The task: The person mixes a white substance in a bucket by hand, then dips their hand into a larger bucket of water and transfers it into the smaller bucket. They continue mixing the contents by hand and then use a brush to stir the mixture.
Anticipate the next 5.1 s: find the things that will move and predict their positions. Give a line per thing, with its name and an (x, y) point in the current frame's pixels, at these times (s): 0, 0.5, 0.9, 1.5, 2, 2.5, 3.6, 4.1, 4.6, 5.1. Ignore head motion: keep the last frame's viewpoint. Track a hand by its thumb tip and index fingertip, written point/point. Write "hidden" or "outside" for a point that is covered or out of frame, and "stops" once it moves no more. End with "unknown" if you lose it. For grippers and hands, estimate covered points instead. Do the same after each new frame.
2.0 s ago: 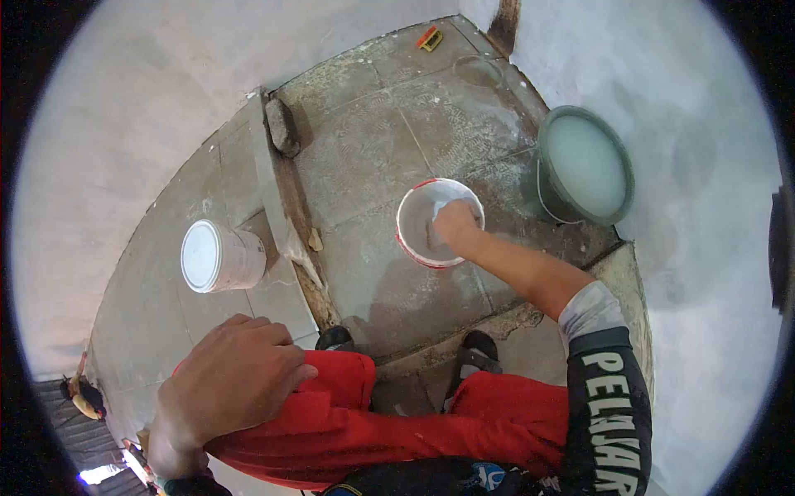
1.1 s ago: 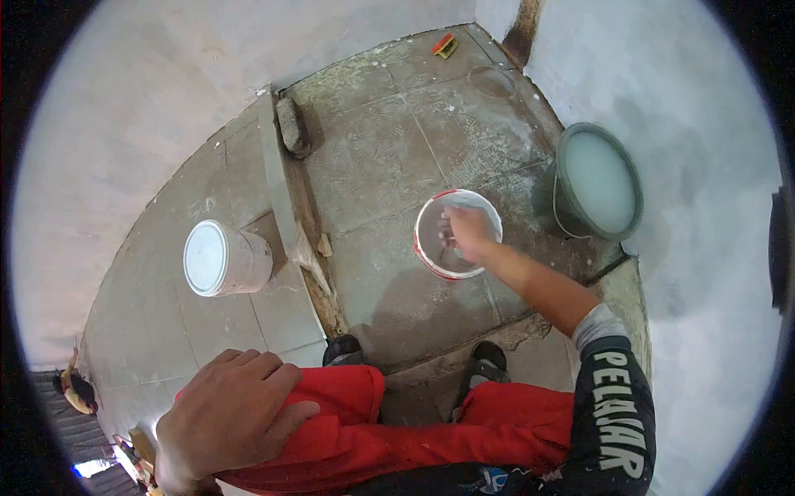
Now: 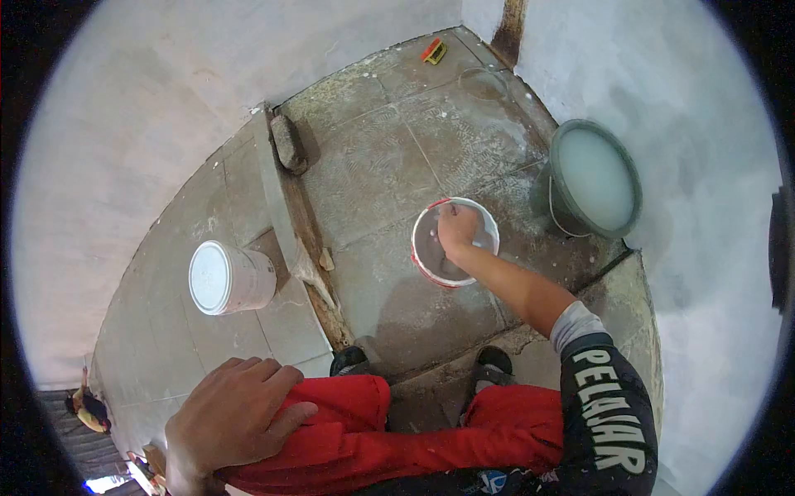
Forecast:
right hand: (442, 204)/(440, 215) (466, 176)/(472, 175) (460, 207)/(460, 192) (431, 213)/(427, 207) (432, 213)/(427, 208) (450, 176)/(461, 167) (431, 213)/(430, 208) (434, 213)/(432, 207) (473, 149)/(478, 143) (455, 208)/(453, 190)

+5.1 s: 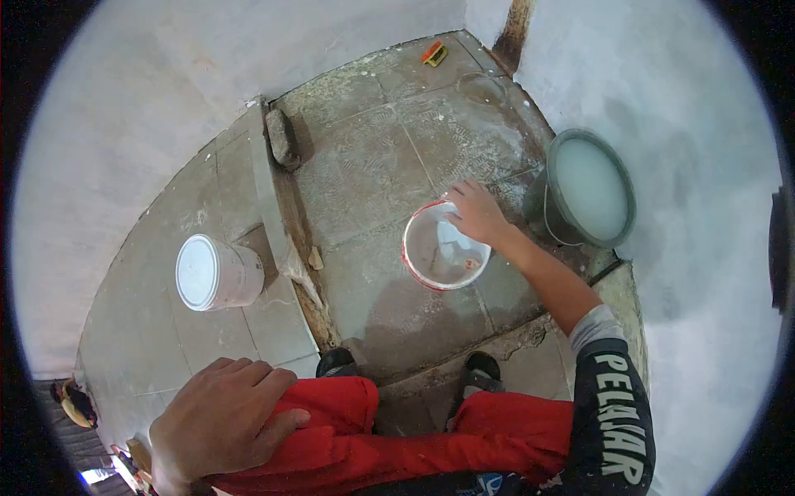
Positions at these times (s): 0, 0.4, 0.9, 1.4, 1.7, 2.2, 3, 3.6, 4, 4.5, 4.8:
right hand: (449, 212)/(448, 194) (447, 201)/(442, 194) (455, 214)/(446, 202) (452, 213)/(441, 200) (447, 210)/(440, 200) (451, 198)/(449, 189) (592, 180)/(590, 188) (556, 168)/(551, 179) (477, 199)/(471, 214) (590, 163)/(581, 172) (587, 179)/(580, 183)

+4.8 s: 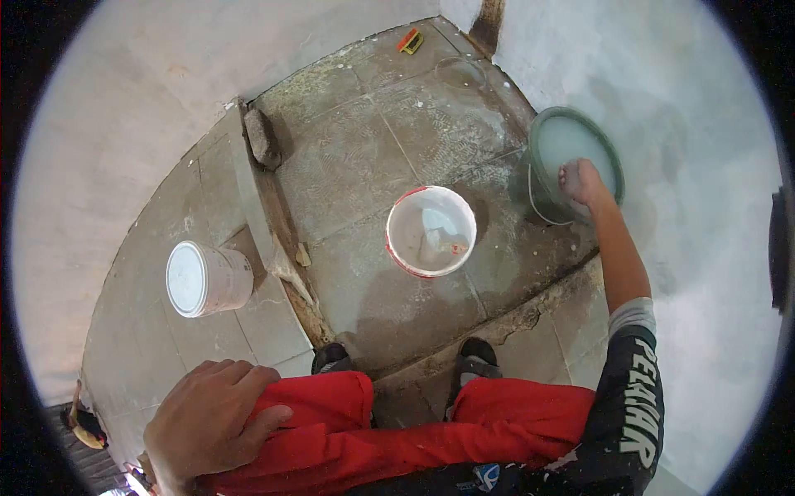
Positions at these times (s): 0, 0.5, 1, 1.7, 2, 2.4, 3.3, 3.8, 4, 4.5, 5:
small white bucket with red-marked rim: (431, 232) (431, 232) (431, 232) (431, 232) (431, 232) (431, 232) (351, 267) (362, 285) stops
paint-covered paintbrush: (445, 248) (445, 248) (425, 250) (423, 245) (422, 243) (421, 240) (393, 242) (360, 276) (354, 265) (361, 291) (360, 269)
right hand: (571, 156)/(565, 161) (450, 166)/(441, 182) (437, 242)/(434, 238) (436, 228)/(435, 228) (430, 238)/(433, 239) (437, 238)/(436, 235) (417, 237)/(427, 229) (374, 285)/(378, 275) (363, 279)/(363, 275) (363, 299)/(369, 296) (367, 282)/(371, 282)

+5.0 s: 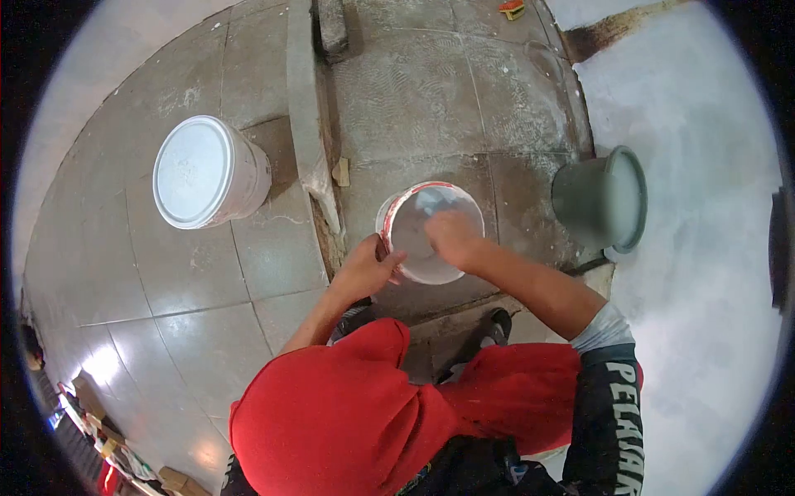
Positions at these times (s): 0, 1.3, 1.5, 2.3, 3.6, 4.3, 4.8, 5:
paint-covered paintbrush: (427, 215) (425, 244) (428, 243) hidden (414, 241) stops
right hand: (435, 232)/(436, 232) (438, 252)/(438, 245) (441, 249)/(442, 243) (433, 232)/(432, 232) (427, 246)/(428, 243) (441, 235)/(442, 233) (421, 240)/(427, 239) (439, 249)/(442, 245)

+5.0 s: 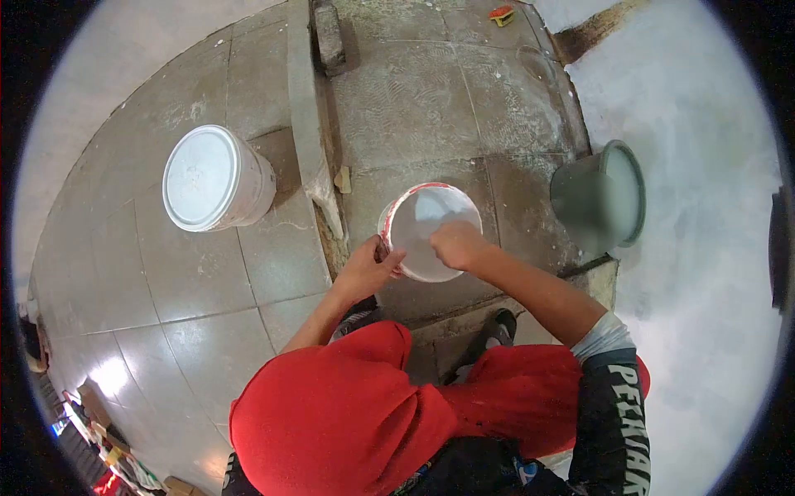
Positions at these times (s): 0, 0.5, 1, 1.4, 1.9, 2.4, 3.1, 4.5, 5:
paint-covered paintbrush: (417, 244) (418, 244) (412, 239) (417, 209) (415, 209) (417, 206) (427, 247) hidden hidden
right hand: (439, 249)/(442, 246) (428, 243)/(429, 246) (423, 240)/(427, 242) (425, 222)/(427, 222) (424, 222)/(425, 223) (421, 221)/(426, 224) (435, 248)/(434, 245) stops

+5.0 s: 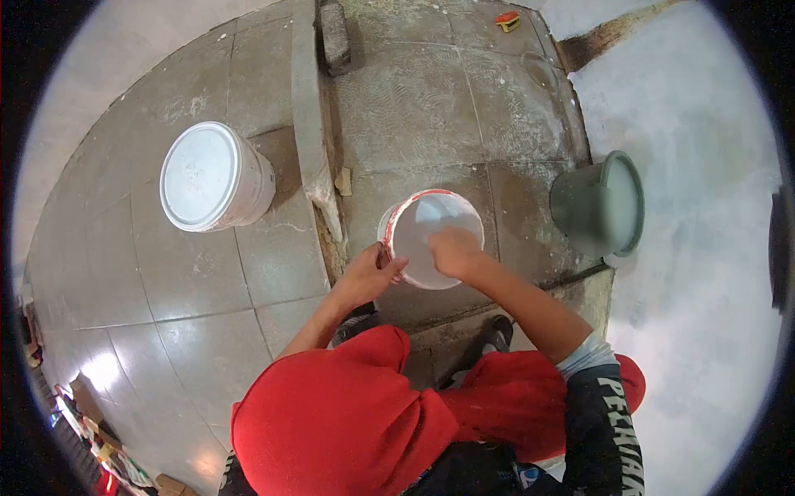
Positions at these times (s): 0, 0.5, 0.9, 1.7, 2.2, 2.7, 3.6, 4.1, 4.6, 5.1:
paint-covered paintbrush: hidden hidden hidden (421, 246) (422, 252) (424, 253) hidden hidden (427, 213) (416, 216)
right hand: (437, 250)/(437, 250) (438, 246)/(437, 243) (435, 253)/(434, 253) (430, 242)/(424, 242) (433, 252)/(430, 249) (436, 257)/(433, 255) (441, 254)/(441, 256) (443, 248)/(442, 246) (434, 237)/(432, 231) (430, 232)/(429, 230)

